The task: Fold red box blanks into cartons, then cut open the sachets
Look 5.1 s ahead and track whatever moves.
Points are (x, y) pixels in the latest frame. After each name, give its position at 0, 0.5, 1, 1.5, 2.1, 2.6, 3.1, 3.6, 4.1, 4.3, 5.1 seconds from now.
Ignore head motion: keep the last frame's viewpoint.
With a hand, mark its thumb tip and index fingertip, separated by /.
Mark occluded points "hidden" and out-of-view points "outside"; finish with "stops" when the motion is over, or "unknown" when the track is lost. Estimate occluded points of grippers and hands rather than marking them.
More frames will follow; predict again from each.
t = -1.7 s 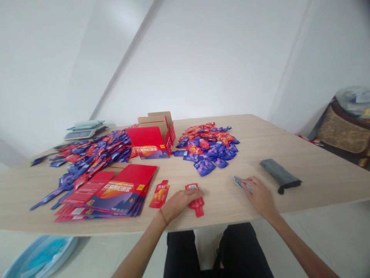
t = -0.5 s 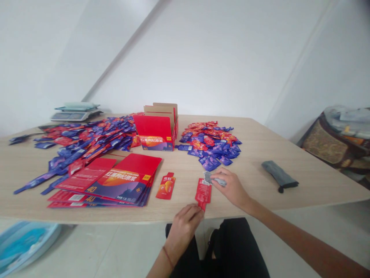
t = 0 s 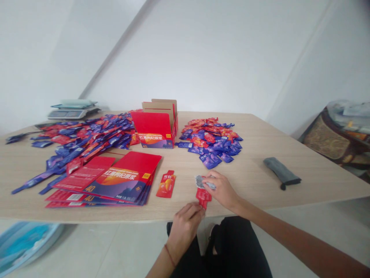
red sachet: (203, 194) (202, 194) (203, 191) (202, 193) (204, 191) (200, 192) (197, 192) (197, 189) (198, 193) stops
small folded grey wipe: (203, 183) (201, 185) (202, 178) (197, 185) (201, 165) (221, 166) (210, 174) (193, 197) (195, 176) (196, 172) (194, 185)
left hand: (204, 216)/(208, 214) (203, 215)/(209, 213) (203, 215)/(208, 214) (203, 216)/(208, 214) (204, 216)/(208, 214) (195, 211)/(195, 202) (195, 211)/(196, 212) (197, 213)/(200, 215) stops
right hand: (204, 185)/(200, 186) (203, 188)/(201, 191) (204, 179)/(201, 180) (199, 189)/(199, 193) (204, 166)/(202, 168) (222, 165)/(219, 167) (212, 173)/(209, 175) (196, 196)/(193, 199) (198, 178)/(196, 181) (199, 172)/(196, 175) (196, 188)/(196, 190)

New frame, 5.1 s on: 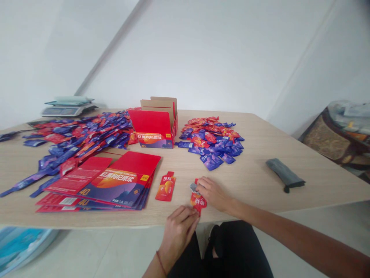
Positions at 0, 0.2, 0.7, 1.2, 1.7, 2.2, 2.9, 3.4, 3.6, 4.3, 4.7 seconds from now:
red sachet: (199, 198) (199, 196) (200, 195) (201, 194) (202, 186) (198, 192) (185, 183) (183, 187) (183, 187) (184, 188) (179, 169)
red sachet: (166, 187) (166, 187) (166, 187) (166, 187) (166, 187) (166, 187) (166, 187) (168, 187) (168, 180) (170, 165) (170, 165)
small folded grey wipe: (195, 188) (195, 181) (199, 171) (249, 175) (246, 176) stops
left hand: (198, 219)/(202, 219) (198, 218)/(202, 219) (198, 219)/(203, 218) (198, 215)/(202, 214) (207, 193)/(199, 178) (200, 204)/(199, 178) (191, 197)/(202, 197) (170, 201)/(171, 186) (178, 194)/(171, 178) (183, 204)/(187, 190) (172, 183)/(182, 175)
right hand: (197, 191)/(197, 193) (198, 184)/(198, 187) (204, 172)/(202, 175) (250, 175)/(247, 176) (249, 177)/(246, 178) stops

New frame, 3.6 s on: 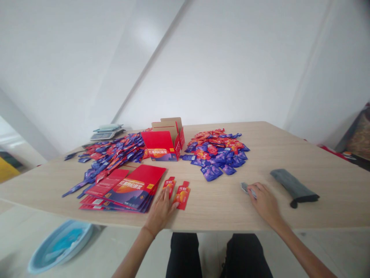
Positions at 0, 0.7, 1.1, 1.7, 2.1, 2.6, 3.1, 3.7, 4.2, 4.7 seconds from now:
red sachet: (182, 196) (183, 197) (180, 179) (179, 177) (179, 179) (178, 178) (179, 179) (180, 182) (182, 177) (182, 176)
red sachet: (168, 188) (171, 176) (171, 176) (171, 174) (171, 176) (170, 176) (171, 176) (172, 179) stops
left hand: (176, 202)/(172, 187) (181, 212)/(185, 199) (173, 192)/(183, 185) (179, 186)/(180, 177) (177, 189)/(179, 180) (178, 188)/(179, 179) (178, 188)/(179, 179) (180, 191)/(178, 179) (174, 187)/(173, 177) (173, 181)/(172, 173)

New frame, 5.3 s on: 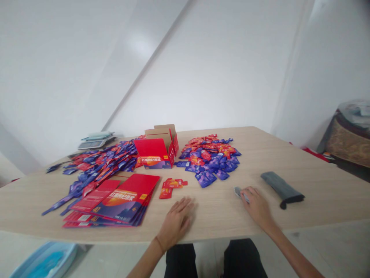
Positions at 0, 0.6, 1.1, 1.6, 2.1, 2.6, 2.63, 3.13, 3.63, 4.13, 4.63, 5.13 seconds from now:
purple sachet: (205, 178) (205, 178) (205, 178) (205, 178) (205, 178) (205, 178) (205, 178) (207, 178) (201, 180) (204, 206) (205, 201) (202, 205)
left hand: (189, 218)/(195, 204) (192, 222)/(198, 207) (166, 195)/(174, 185) (150, 197)/(154, 186) (143, 199)/(146, 188) (150, 194)/(152, 183) (152, 192)/(153, 181) (211, 188)/(206, 176) (199, 179)/(202, 176) (208, 191)/(205, 192) (208, 215)/(212, 213) (198, 235)/(204, 226)
right hand: (242, 195)/(240, 195) (242, 195)/(241, 195) (242, 195)/(241, 195) (242, 195)/(241, 196) (242, 195)/(241, 195) (243, 195)/(241, 195) (243, 195)/(241, 195) (242, 194)/(241, 195) (243, 194)/(241, 195) (243, 194)/(241, 195) (244, 194)/(242, 187) (237, 188)/(237, 191)

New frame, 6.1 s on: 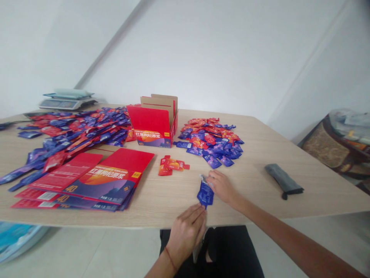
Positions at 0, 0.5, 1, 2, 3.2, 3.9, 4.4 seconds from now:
small folded grey wipe: (204, 179) (200, 201) (199, 191) (204, 176) (229, 179) stops
purple sachet: (206, 192) (206, 189) (205, 192) (206, 191) (208, 202) (203, 191) (207, 192)
left hand: (203, 221)/(211, 213) (203, 221)/(211, 214) (203, 221)/(211, 213) (203, 221)/(211, 213) (204, 228)/(209, 227) (193, 199)/(193, 205) (201, 211)/(208, 208)
right hand: (208, 180)/(206, 184) (202, 198)/(200, 202) (202, 193)/(202, 196) (206, 176)/(204, 179) (231, 179)/(228, 180) stops

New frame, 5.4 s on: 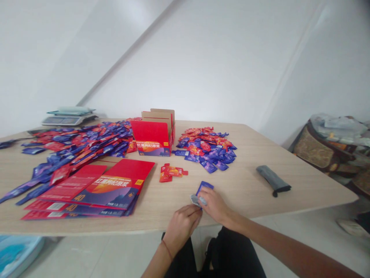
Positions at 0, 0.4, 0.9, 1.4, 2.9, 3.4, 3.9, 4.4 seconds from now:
small folded grey wipe: (197, 200) (198, 194) (207, 179) (197, 199) (206, 179) (228, 174) (239, 184) (239, 184)
left hand: (201, 217)/(204, 217) (201, 216)/(204, 215) (202, 217)/(205, 214) (201, 217)/(205, 216) (200, 217)/(205, 214) (201, 217)/(207, 214) (206, 197)/(203, 185) (204, 200)/(201, 181)
right hand: (201, 199)/(198, 200) (201, 194)/(200, 196) (208, 179)/(207, 179) (200, 200)/(198, 201) (209, 180)/(207, 180) (231, 174)/(229, 175) (242, 185)/(240, 184) (242, 185)/(240, 185)

